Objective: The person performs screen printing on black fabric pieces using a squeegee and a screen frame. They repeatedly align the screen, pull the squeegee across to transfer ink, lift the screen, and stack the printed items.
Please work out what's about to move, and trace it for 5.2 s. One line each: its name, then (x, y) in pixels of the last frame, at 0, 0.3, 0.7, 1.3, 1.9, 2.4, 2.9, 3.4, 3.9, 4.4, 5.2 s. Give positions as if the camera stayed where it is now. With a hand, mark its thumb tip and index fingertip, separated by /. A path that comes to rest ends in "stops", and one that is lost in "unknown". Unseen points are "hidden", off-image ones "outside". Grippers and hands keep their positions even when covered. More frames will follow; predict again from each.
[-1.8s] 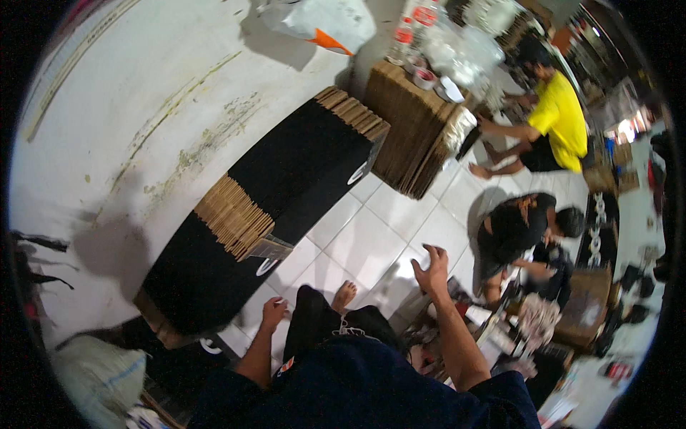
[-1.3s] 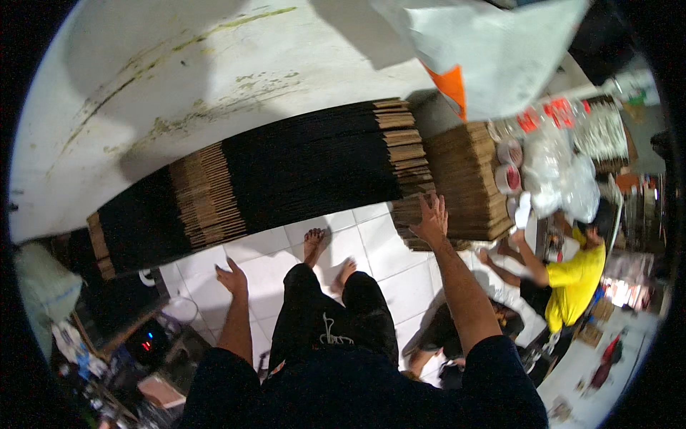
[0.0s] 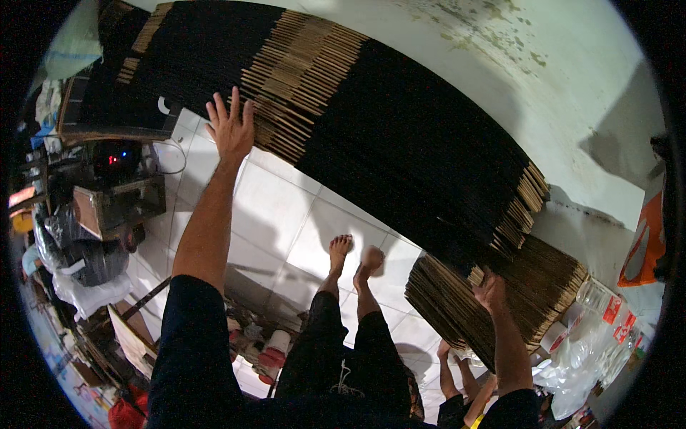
bundle of boards with black fabric: (370, 209) (365, 217) (356, 235) (363, 246) (379, 258) (364, 265) (328, 277) (248, 281) (186, 273) (201, 285) (216, 290)
left hand: (253, 108)/(237, 90) (256, 102)/(240, 87) (252, 113)/(236, 93) (239, 106)/(252, 87) (388, 243)/(323, 231) (342, 252)/(312, 246) (286, 270)/(269, 266) (197, 286)/(194, 287) (238, 316)/(223, 320) (240, 333)/(230, 341) (269, 344)/(259, 345)
right hand: (472, 282)/(483, 268) (463, 296)/(468, 287) (433, 331)/(444, 314) (428, 348)/(437, 339) (415, 359)/(423, 348) (410, 354)/(419, 340) (403, 358)/(414, 343) (350, 338)/(347, 310) (255, 327)/(264, 319) (266, 340)/(270, 327) (329, 174)/(356, 148)

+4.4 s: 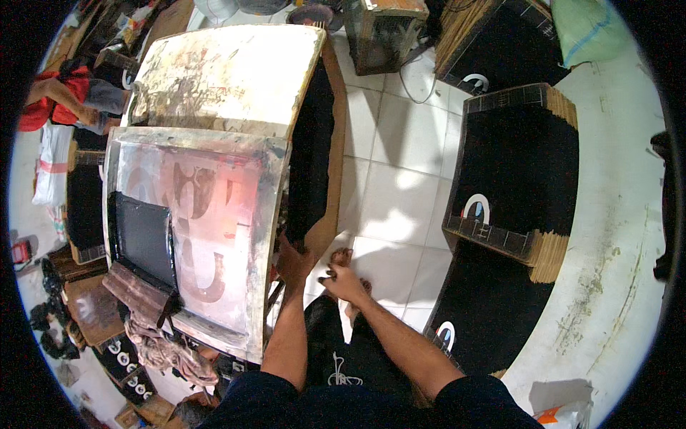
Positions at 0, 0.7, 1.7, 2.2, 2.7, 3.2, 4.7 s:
bundle of boards with black fabric: (316, 156) (291, 162) (306, 154) stops
bundle of boards with black fabric: (498, 172) (498, 172) (519, 170) (521, 166) (504, 146) (486, 131) (322, 152)
left hand: (305, 242)/(279, 227) (273, 261)/(269, 252) (491, 244)/(495, 257) (478, 244)/(491, 249) (440, 228)/(448, 234) (422, 209)/(424, 230) (322, 314)/(326, 303)
right hand: (321, 280)/(330, 273) (491, 284)/(498, 287) (500, 268)/(504, 270) (522, 214)/(537, 210) (514, 139)/(531, 155) (514, 123)/(530, 134) (339, 128)/(363, 111)

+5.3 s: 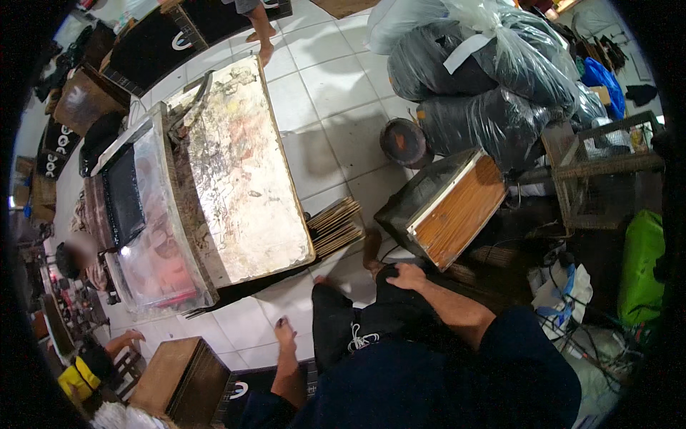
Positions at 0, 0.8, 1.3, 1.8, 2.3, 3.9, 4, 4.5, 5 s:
screen printing frame: (148, 214) (148, 214) (148, 214) (148, 214) (148, 214) (108, 243) (96, 248) (66, 249) (59, 245)
left hand: (284, 317)/(286, 317) (296, 256)/(286, 242) (301, 226)/(272, 244) (307, 234)/(275, 253) (288, 237)/(267, 257) (159, 245)/(150, 249) (182, 274)/(171, 278) (326, 254)/(328, 256) (339, 267)/(344, 264)
right hand: (386, 281)/(396, 266) (401, 236)/(405, 233) (390, 138)/(392, 137) (348, 74)/(348, 75) (313, 77)/(312, 75) (84, 180)/(57, 177) (51, 188)/(30, 182) unknown

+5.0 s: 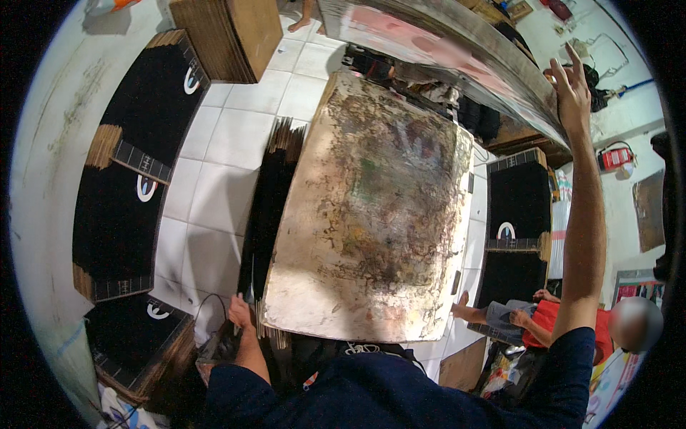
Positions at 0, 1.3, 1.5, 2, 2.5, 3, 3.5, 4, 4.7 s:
screen printing frame: (450, 54) (421, 42) (419, 47) (416, 48) (411, 43) (426, 42) (414, 151) (387, 172) (385, 173)
wooden squeegee: (438, 101) (438, 101) (438, 101) (438, 101) (438, 101) (438, 101) (438, 101) (429, 117) (427, 171)
board with black eye-print fabric: (253, 231) (313, 236) (352, 226) (363, 225) (363, 227) (364, 218) (394, 264) stops
left hand: (238, 292)/(238, 295) (214, 307)/(216, 319) (257, 286)/(248, 288) (267, 276)/(252, 274) (267, 280)/(249, 283) (271, 272)/(243, 269) (293, 196)/(310, 174) (323, 246)/(313, 249) (335, 250)/(343, 229)
right hand: (553, 61)/(565, 45) (549, 63)/(553, 60) (549, 64)/(555, 55) (549, 45)/(559, 40) (554, 36)/(558, 33) (553, 35)/(558, 31) (484, 187)/(502, 164) (432, 123)/(445, 99) (423, 180)/(428, 166)

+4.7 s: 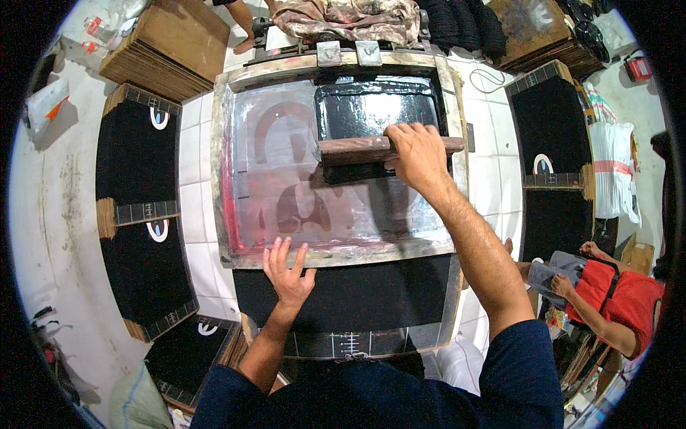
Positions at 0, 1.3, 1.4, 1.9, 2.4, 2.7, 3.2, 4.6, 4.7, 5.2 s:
screen printing frame: (339, 163) (339, 163) (339, 163) (339, 163) (339, 163) (339, 163) (339, 163) (287, 4) outside outside
wooden squeegee: (388, 148) (381, 78) (383, 93) (379, 78) (393, 165) (394, 156) (394, 146) hidden hidden hidden
board with black eye-print fabric: hidden hidden hidden hidden hidden hidden hidden hidden (258, 242) (242, 240)
left hand: (308, 264)/(305, 244) (308, 269)/(303, 251) (308, 268)/(303, 250) (308, 269)/(305, 249) (313, 264)/(307, 246) (311, 267)/(305, 248) (310, 269)/(305, 250) (262, 297)/(267, 297) (270, 305)/(276, 298) (256, 305)/(257, 302)
right hand: (390, 158)/(390, 138) (386, 83)/(381, 68) (391, 98)/(385, 83) (383, 84)/(378, 69) (401, 168)/(393, 156) (402, 155)/(395, 142) (400, 150)/(393, 131) outside outside unknown

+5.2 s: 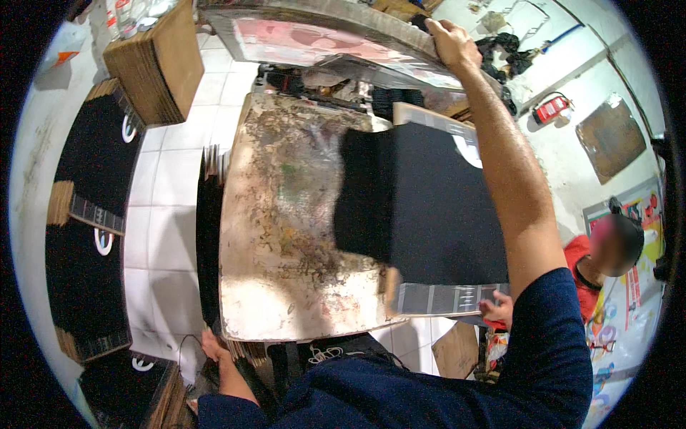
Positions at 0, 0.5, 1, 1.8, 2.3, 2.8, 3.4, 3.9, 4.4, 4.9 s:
screen printing frame: (348, 45) (345, 37) (343, 42) (343, 49) (329, 49) (354, 86) (306, 173) stops
wooden squeegee: hidden hidden hidden hidden hidden (377, 66) (342, 115) (347, 139) (349, 173) (343, 123)
board with black eye-print fabric: (204, 247) (100, 266) (159, 255) (313, 227) (311, 227) (338, 229) stops
right hand: (428, 21)/(438, 22) (422, 17)/(427, 14) (426, 21)/(433, 22) (430, 18)/(431, 20) (431, 9)/(440, 19) (416, 69)/(418, 68) (347, 131)/(357, 106) (350, 143)/(349, 132) (348, 180)/(349, 166) (343, 130)/(343, 119)

